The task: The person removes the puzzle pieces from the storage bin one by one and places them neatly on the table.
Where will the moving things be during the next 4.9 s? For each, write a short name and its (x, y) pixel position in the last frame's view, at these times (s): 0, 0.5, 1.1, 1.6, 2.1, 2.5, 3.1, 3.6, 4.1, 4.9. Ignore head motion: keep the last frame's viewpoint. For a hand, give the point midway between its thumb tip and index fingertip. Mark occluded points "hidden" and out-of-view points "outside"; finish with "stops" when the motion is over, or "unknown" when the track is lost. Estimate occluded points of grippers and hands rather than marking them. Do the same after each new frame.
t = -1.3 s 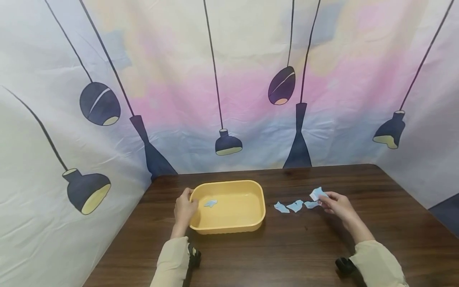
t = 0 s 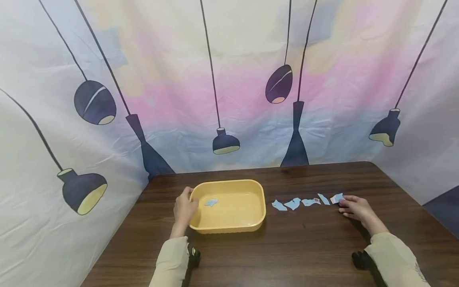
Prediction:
right hand: (339, 199) (338, 199) (319, 191) (276, 182) (224, 190) (207, 197) (206, 198) (206, 203) (204, 207) (204, 208)

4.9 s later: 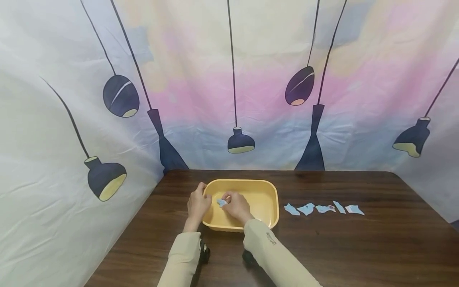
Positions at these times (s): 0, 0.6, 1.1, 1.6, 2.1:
small light blue puzzle piece: (222, 203) (227, 193) (253, 188) (279, 193) (306, 194)
right hand: (217, 205) (221, 194) (248, 188) (274, 192) (302, 193)

